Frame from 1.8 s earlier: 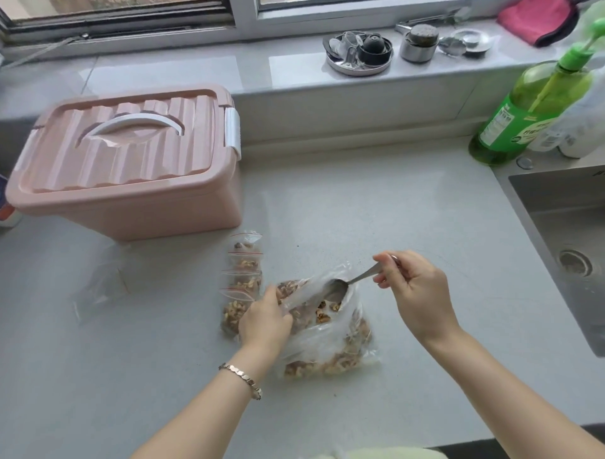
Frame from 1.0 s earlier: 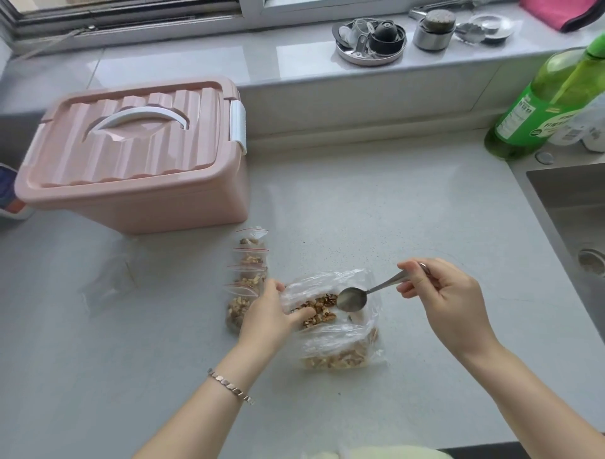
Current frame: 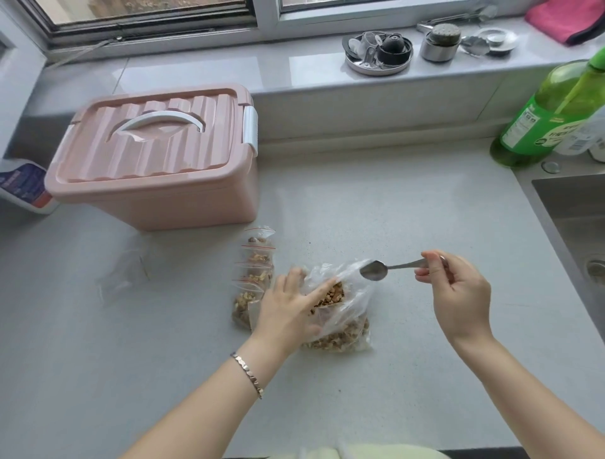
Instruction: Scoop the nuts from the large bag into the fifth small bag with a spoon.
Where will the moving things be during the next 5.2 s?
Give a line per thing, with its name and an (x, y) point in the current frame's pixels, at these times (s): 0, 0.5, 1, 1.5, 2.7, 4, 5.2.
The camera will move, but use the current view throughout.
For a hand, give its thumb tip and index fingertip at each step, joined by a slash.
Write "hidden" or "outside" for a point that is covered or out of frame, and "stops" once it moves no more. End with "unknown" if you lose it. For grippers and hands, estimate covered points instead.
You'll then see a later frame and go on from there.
metal spoon: (401, 266) (380, 288) (372, 308) (368, 309) (376, 321) (377, 318) (382, 309)
small zip bag with red seal: (257, 314) (295, 332) (296, 342) (313, 329) (315, 319) (293, 338) (301, 330)
left hand: (321, 341)/(328, 279) (322, 345)/(284, 268) (292, 295)/(296, 289) (302, 301)/(302, 274) (323, 360)/(291, 271) (319, 347)/(290, 300) (337, 344)/(299, 303)
right hand: (426, 252)/(417, 256) (435, 277)/(409, 280) (414, 283)/(412, 316) (361, 287)/(339, 285) (332, 314)/(334, 333) (413, 291)/(392, 319) (433, 288)/(407, 308)

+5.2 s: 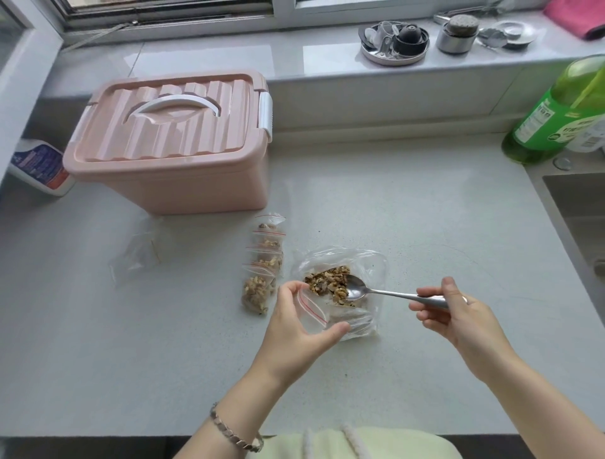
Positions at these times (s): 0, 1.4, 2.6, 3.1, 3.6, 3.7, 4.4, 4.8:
metal spoon: (392, 294) (389, 285) (366, 306) (380, 307) (366, 312) (362, 313) (354, 314) (376, 313)
small zip bag with red seal: (313, 310) (308, 313) (305, 319) (303, 321) (320, 319) (319, 319) (300, 323) (300, 323)
left hand: (348, 324)/(311, 284) (330, 314)/(313, 289) (328, 323)/(310, 303) (337, 328)/(311, 306) (338, 316)/(316, 297) (338, 315)/(316, 296) (325, 326)/(306, 307) (325, 326)/(307, 307)
right hand: (443, 274)/(416, 293) (429, 266)/(406, 282) (394, 286)/(379, 306) (425, 285)/(404, 306) (410, 291)/(386, 314) (398, 299)/(381, 315) (379, 300)/(364, 317) (417, 293)/(397, 314)

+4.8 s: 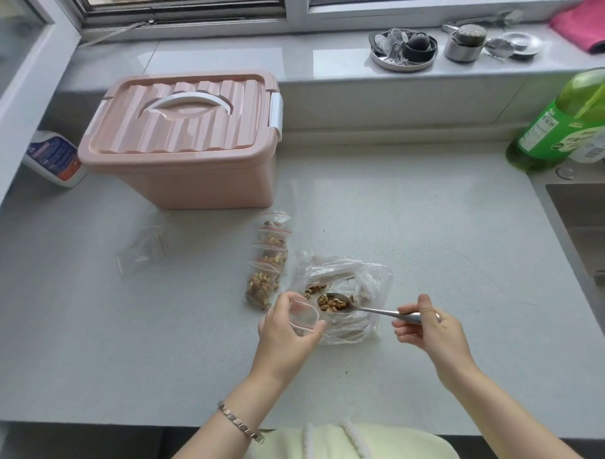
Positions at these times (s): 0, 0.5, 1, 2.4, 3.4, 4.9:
metal spoon: (378, 311) (407, 291) (392, 281) (404, 301) (392, 305) (371, 307)
small zip bag with red seal: (303, 318) (320, 313) (316, 313) (311, 316) (297, 316) (324, 315)
left hand: (329, 321)/(311, 303) (338, 312)/(324, 294) (333, 316)/(322, 300) (329, 321)/(317, 303) (316, 317)/(305, 301) (340, 322)/(329, 300)
right hand: (420, 292)/(400, 313) (469, 250)/(438, 284) (450, 260)/(415, 282) (457, 269)/(429, 298) (426, 282)/(408, 305) (410, 278)/(386, 306)

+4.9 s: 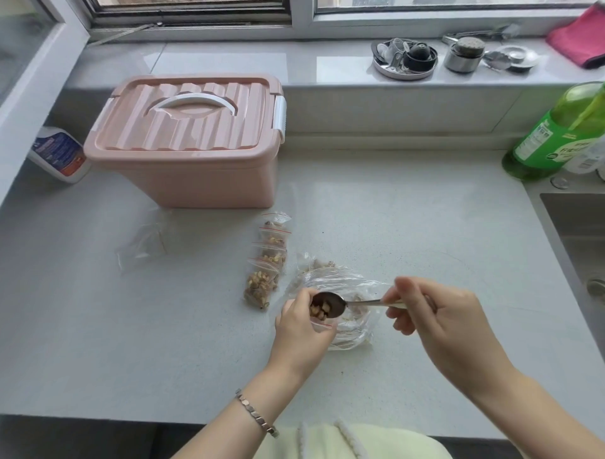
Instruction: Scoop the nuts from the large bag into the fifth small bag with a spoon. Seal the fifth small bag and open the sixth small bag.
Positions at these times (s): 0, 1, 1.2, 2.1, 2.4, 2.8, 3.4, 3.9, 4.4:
metal spoon: (369, 303) (339, 311) (340, 320) (383, 293) (364, 294) (398, 300) (357, 311) (351, 307) (348, 312)
small zip bag with red seal: (321, 314) (293, 311) (292, 313) (316, 312) (315, 310) (274, 310) (250, 297) (253, 300) (254, 304)
left hand: (337, 321)/(327, 299) (310, 314)/(301, 298) (310, 315)/(300, 299) (330, 314)/(322, 296) (331, 314)/(324, 298) (298, 308)/(284, 296) (267, 293)/(247, 288) (267, 309)/(241, 302) (227, 291)/(214, 281)
right hand: (407, 274)/(383, 303) (367, 307)/(353, 315) (366, 305)/(353, 322) (442, 246)/(411, 283) (414, 277)/(388, 299) (445, 266)/(421, 298) (396, 296)/(379, 313) (393, 293)/(376, 307) (385, 318)/(389, 300)

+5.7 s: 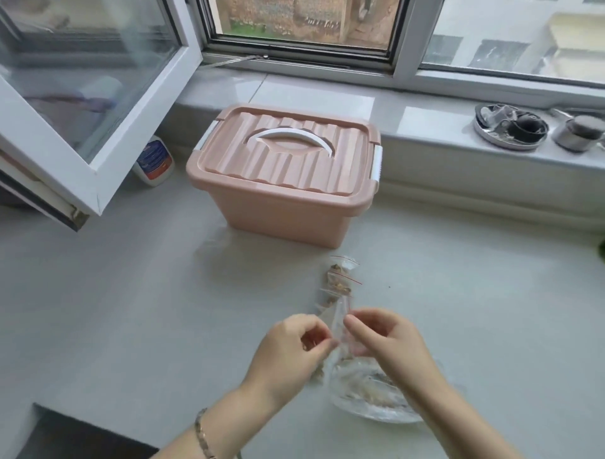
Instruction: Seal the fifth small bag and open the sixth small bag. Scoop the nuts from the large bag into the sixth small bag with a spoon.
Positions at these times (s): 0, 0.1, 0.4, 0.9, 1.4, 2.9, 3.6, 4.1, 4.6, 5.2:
metal spoon: (533, 458) outside outside outside outside outside outside outside (480, 414) (548, 388)
large clear bag of nuts: (373, 390) (373, 390) (373, 390) (373, 390) (373, 390) (373, 390) (373, 390) (373, 390) (409, 383) (407, 378)
small zip bag with red seal: (340, 331) (375, 342) (464, 391) (482, 420) (480, 411) (468, 425) (455, 430) (421, 419) hidden hidden
left hand: (333, 339)/(330, 345) (365, 352)/(364, 353) (460, 380)/(462, 384) (464, 395)/(473, 395) (451, 399)/(480, 402) (471, 429)/(449, 375) (457, 443)/(443, 379) (427, 413)/(410, 390) (382, 342)/(379, 338) (377, 334)/(383, 335)
right hand: (340, 318)/(339, 316) (372, 334)/(371, 340) (445, 378)/(433, 377) (462, 408)/(464, 398) (452, 406)/(457, 401) (473, 425)/(454, 419) (443, 419)/(437, 423) (495, 415)/(484, 407) (473, 408)/(470, 417) (505, 380)/(508, 390)

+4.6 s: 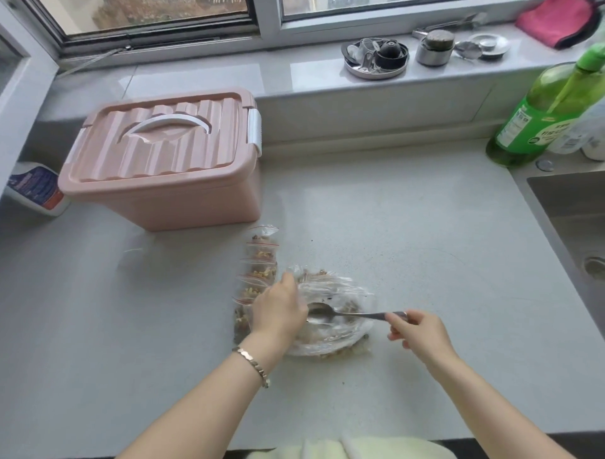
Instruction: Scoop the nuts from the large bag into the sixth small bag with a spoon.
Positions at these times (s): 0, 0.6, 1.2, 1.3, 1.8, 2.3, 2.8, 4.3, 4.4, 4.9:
metal spoon: (357, 315) (380, 272) (400, 283) (405, 275) (377, 260) (355, 276) (377, 301) (363, 316) (363, 317) (403, 300)
large clear bag of nuts: (331, 315) (335, 306) (347, 308) (343, 300) (335, 293) (338, 297) (341, 284) (337, 308) stops
small zip bag with red seal: hidden hidden (319, 277) (314, 267) (322, 322) (326, 321) (322, 264) (295, 338) (290, 332) (321, 321)
left hand: (295, 288)/(292, 285) (299, 284)/(300, 282) (324, 275)/(318, 275) (312, 261)/(309, 261) (333, 317)/(319, 316) (347, 320)/(327, 313) (329, 266)/(324, 257) (304, 341)/(298, 333) (309, 333)/(293, 321) (355, 338)/(328, 293)
right hand: (386, 316)/(385, 324) (396, 283)/(397, 290) (413, 282)/(418, 293) (412, 278)/(422, 287) (393, 249)/(383, 248) (379, 263)/(370, 276) (386, 308)/(383, 336) (400, 303)/(385, 315) (402, 304)/(387, 315) (450, 272)/(428, 293)

